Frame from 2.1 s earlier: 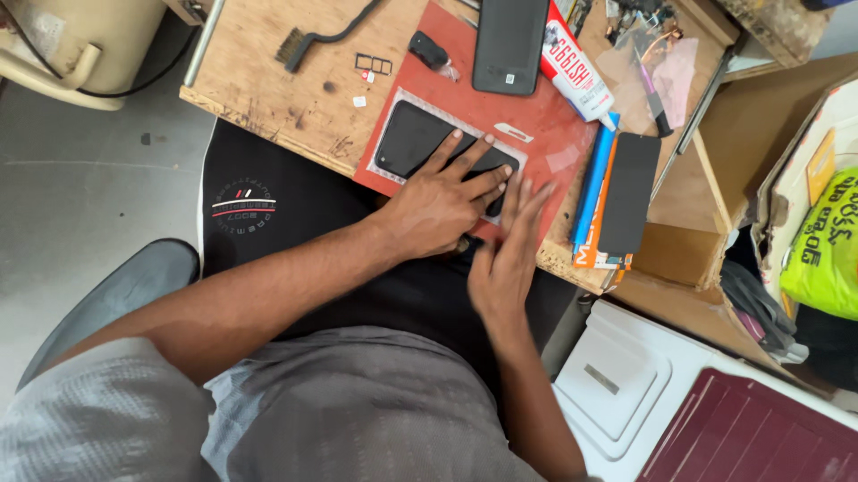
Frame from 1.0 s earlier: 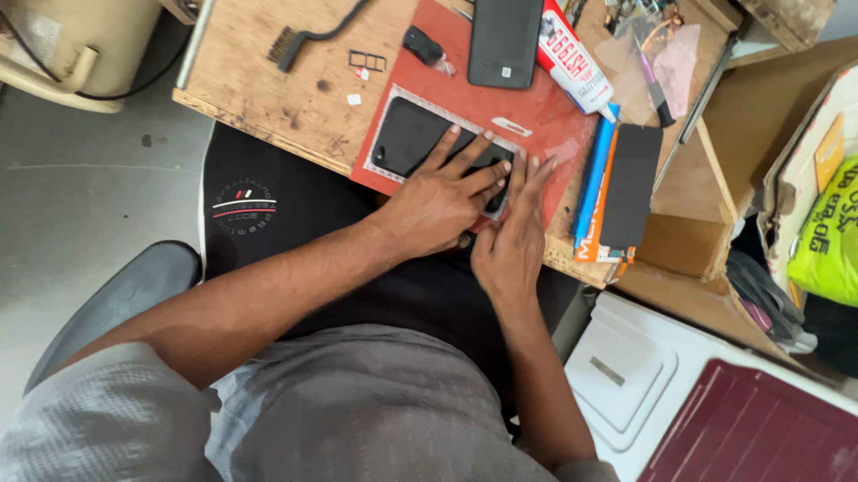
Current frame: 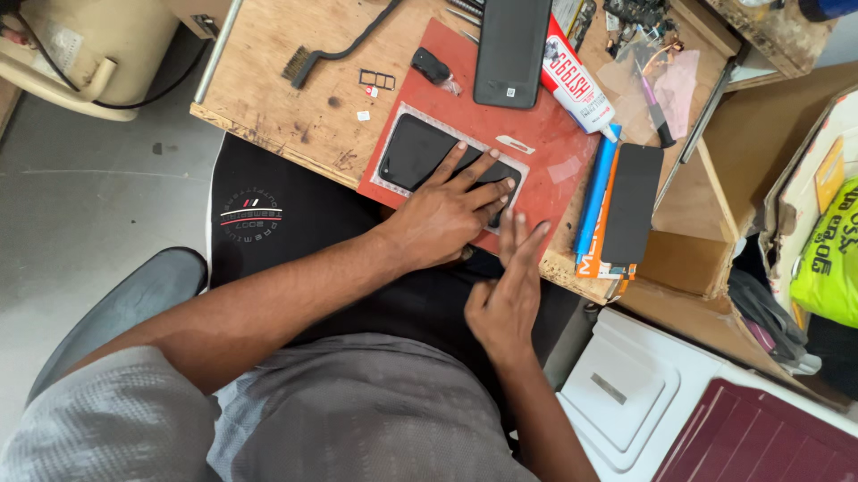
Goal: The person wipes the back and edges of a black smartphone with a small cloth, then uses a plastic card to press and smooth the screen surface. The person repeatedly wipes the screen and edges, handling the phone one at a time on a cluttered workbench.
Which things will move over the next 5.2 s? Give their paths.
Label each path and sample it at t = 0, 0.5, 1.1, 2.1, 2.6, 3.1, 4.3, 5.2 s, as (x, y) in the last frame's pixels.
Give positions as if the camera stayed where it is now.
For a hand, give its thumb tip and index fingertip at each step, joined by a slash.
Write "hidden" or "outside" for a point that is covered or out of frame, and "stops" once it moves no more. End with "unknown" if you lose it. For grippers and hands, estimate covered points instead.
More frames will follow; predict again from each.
black smartphone with glossy screen: (449, 169) (449, 169) (449, 166) (545, 182) (553, 206) (555, 217) (579, 231) (567, 214)
left hand: (461, 251)/(497, 204) (461, 254)/(496, 204) (460, 235)/(494, 200) (565, 183)/(531, 162) (550, 162)/(551, 166) (542, 179)/(544, 188) (528, 232)/(584, 185) (560, 188)/(563, 184)
right hand: (492, 274)/(550, 216) (497, 252)/(554, 195) (530, 213)/(599, 151) (519, 202)/(619, 162) (550, 212)/(673, 183) (561, 213)/(699, 190) (583, 229)/(707, 194) (560, 226)/(684, 206)

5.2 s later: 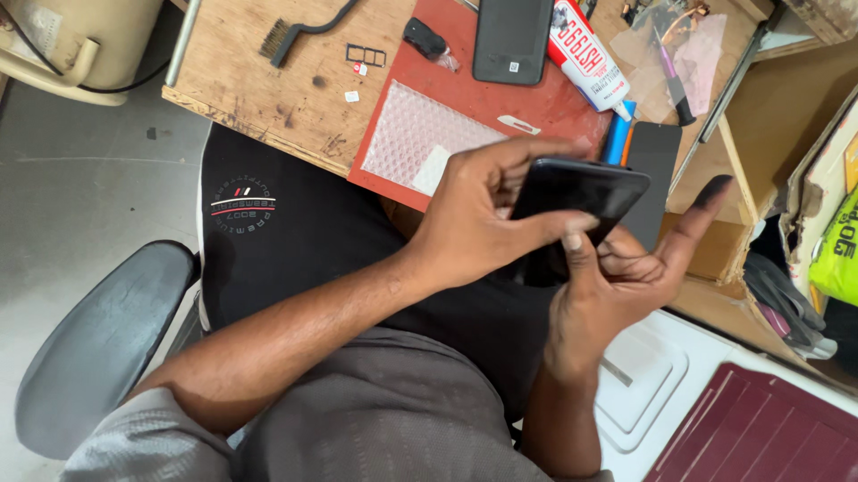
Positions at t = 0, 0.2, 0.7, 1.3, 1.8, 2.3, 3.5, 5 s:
black smartphone with glossy screen: (574, 214) (553, 202) (537, 212) (463, 190) (418, 188) (420, 184) (418, 185) (413, 186)
left hand: (566, 186)/(570, 181) (554, 196)/(557, 178) (536, 224)/(527, 198) (505, 201)/(517, 151) (477, 186)/(489, 145) (478, 192)/(488, 140) (476, 190)/(481, 144) (471, 190)/(478, 146)
right hand: (566, 225)/(711, 202) (546, 230)/(688, 202) (536, 199)/(669, 133) (588, 183)/(605, 158) (481, 195)/(504, 142) (481, 204)/(505, 148) (476, 209)/(507, 154) (476, 199)/(498, 144)

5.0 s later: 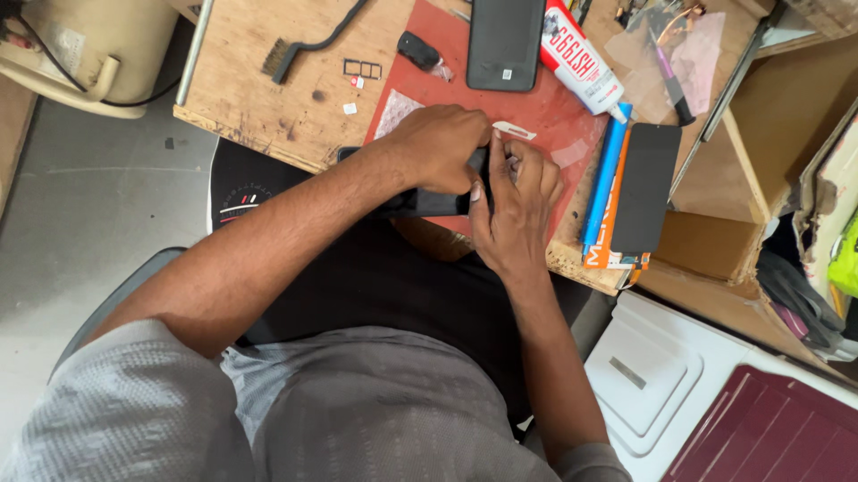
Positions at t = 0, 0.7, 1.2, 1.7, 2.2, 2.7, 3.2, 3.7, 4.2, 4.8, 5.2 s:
right hand: (475, 192)/(494, 137) (499, 171)/(500, 162) (496, 183)/(493, 184) (496, 179)/(493, 179) (494, 186)/(491, 186) (497, 195)/(499, 187) (492, 237)/(484, 198) (497, 238)/(489, 180) (504, 192)/(501, 134) (504, 203)/(493, 147) (497, 256)/(483, 203)

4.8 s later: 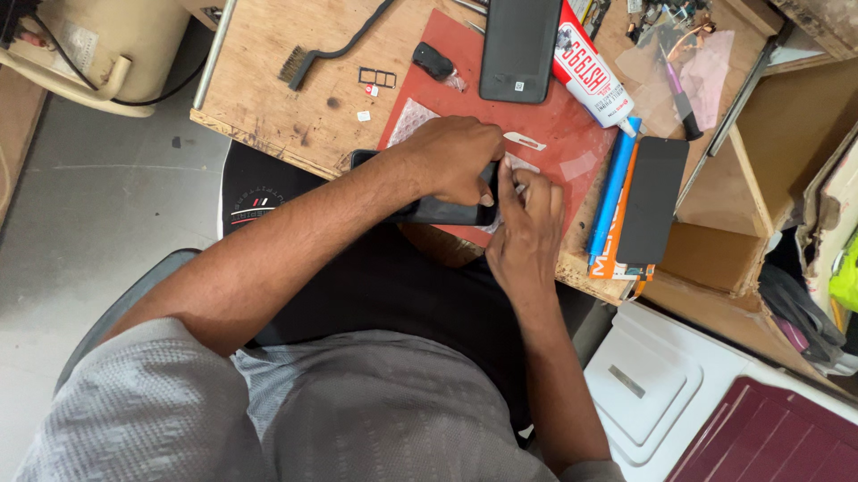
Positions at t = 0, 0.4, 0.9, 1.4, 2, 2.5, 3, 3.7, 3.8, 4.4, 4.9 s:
right hand: (514, 214)/(504, 159) (507, 266)/(494, 214) (508, 250)/(495, 196) (511, 214)/(503, 157) (520, 213)/(509, 160) (508, 231)/(494, 181) (499, 263)/(486, 212) (504, 260)/(491, 204) (511, 235)/(501, 177) (511, 241)/(503, 181) (502, 272)/(489, 213)

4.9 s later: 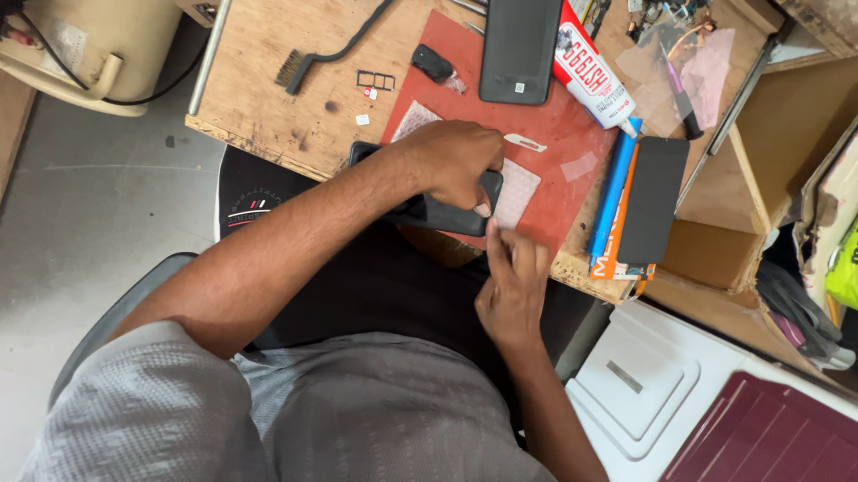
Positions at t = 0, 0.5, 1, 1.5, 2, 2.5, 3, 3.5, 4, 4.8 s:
right hand: (504, 273)/(492, 215) (505, 270)/(489, 219) (505, 255)/(494, 205) (511, 223)/(501, 169) (514, 198)/(513, 193) (508, 189)/(504, 190) (506, 185)/(503, 190) (509, 195)/(504, 198) (509, 193)/(505, 199) (506, 203)/(499, 206)

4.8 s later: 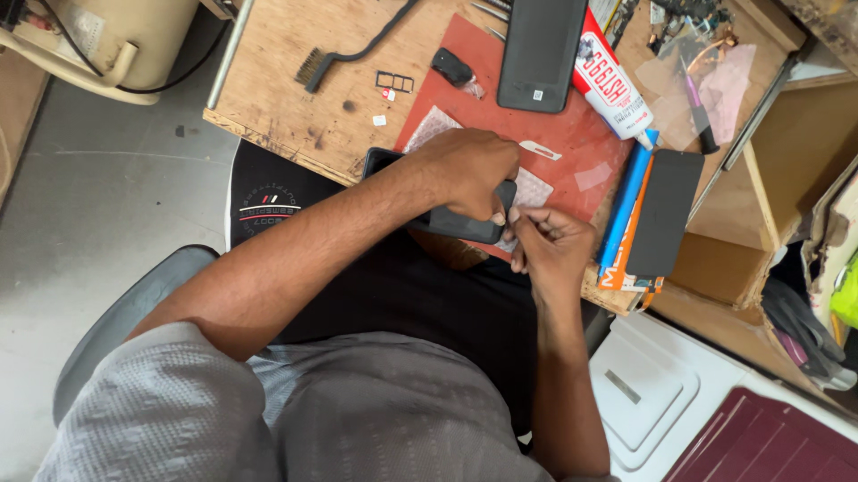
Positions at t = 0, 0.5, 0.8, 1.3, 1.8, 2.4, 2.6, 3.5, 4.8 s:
right hand: (518, 211)/(511, 214) (520, 203)/(515, 208) (517, 204)/(512, 211) (520, 202)/(514, 207) (521, 197)/(515, 200) (522, 200)/(516, 204) (522, 201)/(516, 202) (524, 199)/(516, 202) (505, 272)/(505, 218)

